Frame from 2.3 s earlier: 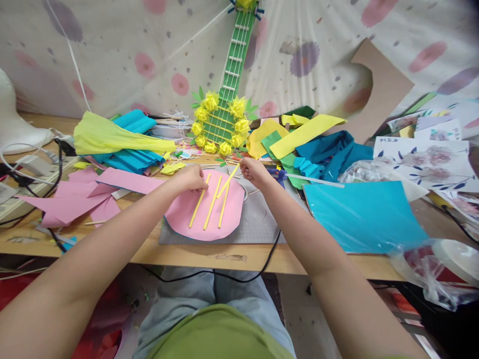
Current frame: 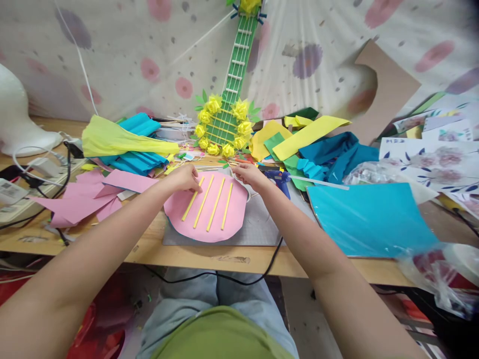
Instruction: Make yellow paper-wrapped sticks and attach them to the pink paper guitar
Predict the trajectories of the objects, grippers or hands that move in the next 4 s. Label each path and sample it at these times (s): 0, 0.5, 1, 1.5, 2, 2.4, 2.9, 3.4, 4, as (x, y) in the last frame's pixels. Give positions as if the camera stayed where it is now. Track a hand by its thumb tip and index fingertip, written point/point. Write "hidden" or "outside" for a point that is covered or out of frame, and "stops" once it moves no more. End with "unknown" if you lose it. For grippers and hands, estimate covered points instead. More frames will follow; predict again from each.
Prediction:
bare wooden stick: hidden hidden hidden hidden hidden hidden (208, 160) (190, 171) (183, 194)
right hand: (231, 170)/(236, 173) (232, 171)/(237, 175) (237, 171)/(242, 175) (242, 179)/(243, 183) (224, 170)/(222, 169) (217, 170)/(215, 169) (233, 160)/(228, 160) (215, 155)/(210, 157) (200, 165)/(195, 169)

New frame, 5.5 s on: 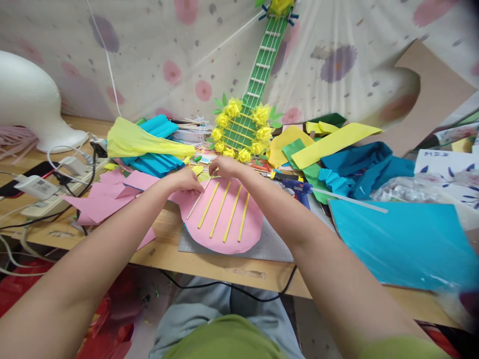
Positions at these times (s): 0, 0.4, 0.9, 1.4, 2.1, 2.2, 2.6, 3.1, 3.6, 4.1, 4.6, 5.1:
bare wooden stick: (198, 198) (197, 196) (199, 197) (196, 195) (202, 176) (205, 178) (209, 174) (209, 172) (210, 171) (207, 173) (214, 154) (220, 154)
white-handled scissors: (259, 192) (259, 192) (259, 192) (259, 192) (259, 192) (259, 192) (258, 189) (259, 187) (257, 187) (255, 179) (241, 169) (237, 166)
left hand: (205, 192)/(198, 192) (205, 176)/(204, 176) (203, 186)/(202, 187) (209, 183)/(207, 183) (213, 167)/(212, 170) (215, 168)/(215, 170) (217, 171)/(218, 174) (214, 171)/(215, 174) (216, 172)/(216, 174) (216, 167)/(219, 170) (219, 154)/(220, 160) (225, 157)/(225, 161)
right hand: (215, 174)/(210, 176) (217, 169)/(212, 171) (216, 173)/(211, 175) (216, 170)/(211, 172) (259, 183)/(258, 183) (260, 191)/(259, 190) (263, 198)/(260, 195) (262, 184)/(259, 182) (255, 189)/(258, 186) (255, 181)/(260, 184) (233, 176)/(238, 169) (228, 172)/(226, 168)

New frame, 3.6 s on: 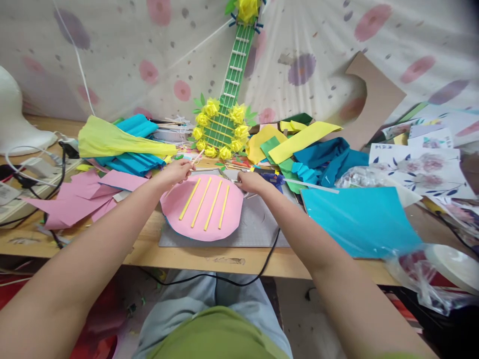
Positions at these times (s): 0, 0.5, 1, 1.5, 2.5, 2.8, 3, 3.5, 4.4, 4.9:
bare wooden stick: (189, 168) (186, 170) (192, 151) (198, 151) (202, 150) (202, 151) (204, 150) (209, 150) (210, 151) (192, 163)
white-handled scissors: (237, 182) (234, 175) (218, 166) (214, 163) (219, 165) (218, 166) (219, 166) (221, 167) (225, 169) (229, 162)
left hand: (196, 168)/(195, 170) (195, 164)/(198, 166) (197, 151)/(198, 156) (203, 153)/(204, 158) (208, 151)/(207, 156) (206, 152)/(206, 156) (206, 152)/(205, 156) (209, 155)/(206, 163) (213, 155)/(213, 161) (202, 142)/(200, 149)
right hand: (235, 185)/(238, 181) (235, 177)/(240, 179) (211, 171)/(217, 165) (206, 167)/(205, 164) (215, 166)/(217, 167) (215, 166)/(219, 168) (216, 165)/(219, 166) (217, 168)/(220, 168) (221, 169)/(223, 170) (226, 163)/(233, 164)

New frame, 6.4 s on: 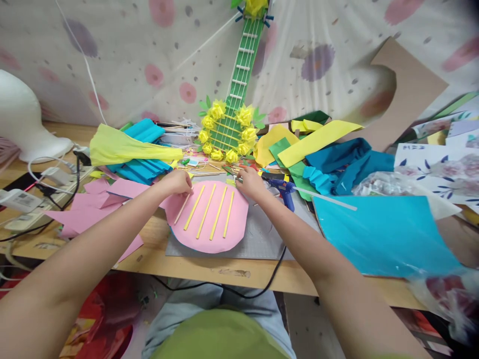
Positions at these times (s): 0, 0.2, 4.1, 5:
pink paper guitar: (207, 215) (207, 215) (161, 144) (189, 136)
bare wooden stick: (183, 204) (183, 205) hidden (143, 90)
left hand: (192, 195)/(191, 191) (193, 195)/(190, 191) (116, 82)/(126, 86) (171, 104)/(192, 90)
right hand: (238, 180)/(238, 178) (238, 180)/(237, 179) (226, 179)/(222, 176) (219, 144)/(216, 147)

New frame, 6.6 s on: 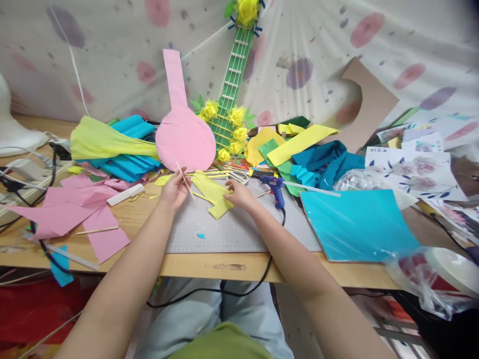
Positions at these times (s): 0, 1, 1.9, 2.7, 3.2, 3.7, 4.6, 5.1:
bare wooden stick: (186, 181) (206, 187) (205, 189) (208, 195) (210, 197) (210, 199) stops
blue hot glue gun: (273, 184) (266, 178) (242, 198) (241, 196) (241, 195) (240, 192) (242, 191) (245, 187)
left hand: (182, 172)/(184, 168) (206, 179)/(207, 180) (206, 180)/(205, 182) (211, 184)/(209, 186) (213, 185)/(210, 188) (215, 187)/(212, 190) (217, 190)/(214, 193) (218, 192)/(215, 196)
right hand: (225, 195)/(225, 186) (259, 183)/(255, 186) (238, 204)/(243, 208) (237, 204)/(244, 208) (236, 202)/(243, 206) (236, 200)/(244, 206) (237, 196)/(244, 202) (239, 191)/(240, 195)

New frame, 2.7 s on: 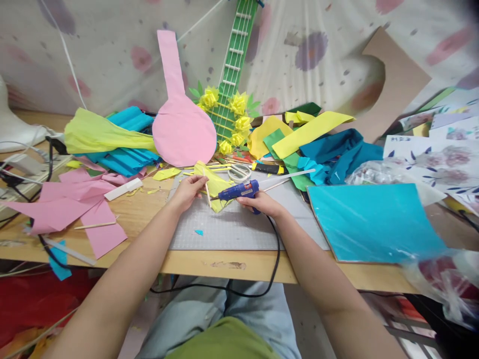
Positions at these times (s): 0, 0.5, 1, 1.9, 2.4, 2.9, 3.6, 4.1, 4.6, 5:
bare wooden stick: (207, 189) (209, 192) (209, 195) (209, 197) (209, 198) (210, 198) (197, 179) (203, 174) (203, 173) (216, 168)
blue hot glue gun: (242, 191) (241, 190) (241, 187) (243, 185) (246, 181) (251, 179) (276, 176) (278, 180) stops
left hand: (210, 178)/(208, 180) (211, 179)/(210, 182) (214, 181)/(212, 185) (216, 184)/(214, 188) (217, 187)/(215, 190) (218, 189)/(217, 192) (196, 169)/(196, 171) (201, 162)/(204, 167) (200, 161)/(203, 169) (189, 161)/(195, 166)
right hand: (237, 199)/(245, 204) (236, 198)/(244, 202) (236, 195)/(245, 201) (237, 191)/(245, 197) (240, 186)/(241, 190) (244, 182)/(246, 187) (270, 183)/(279, 184) (227, 179)/(228, 183) (203, 175)/(205, 179) (216, 173)/(219, 178)

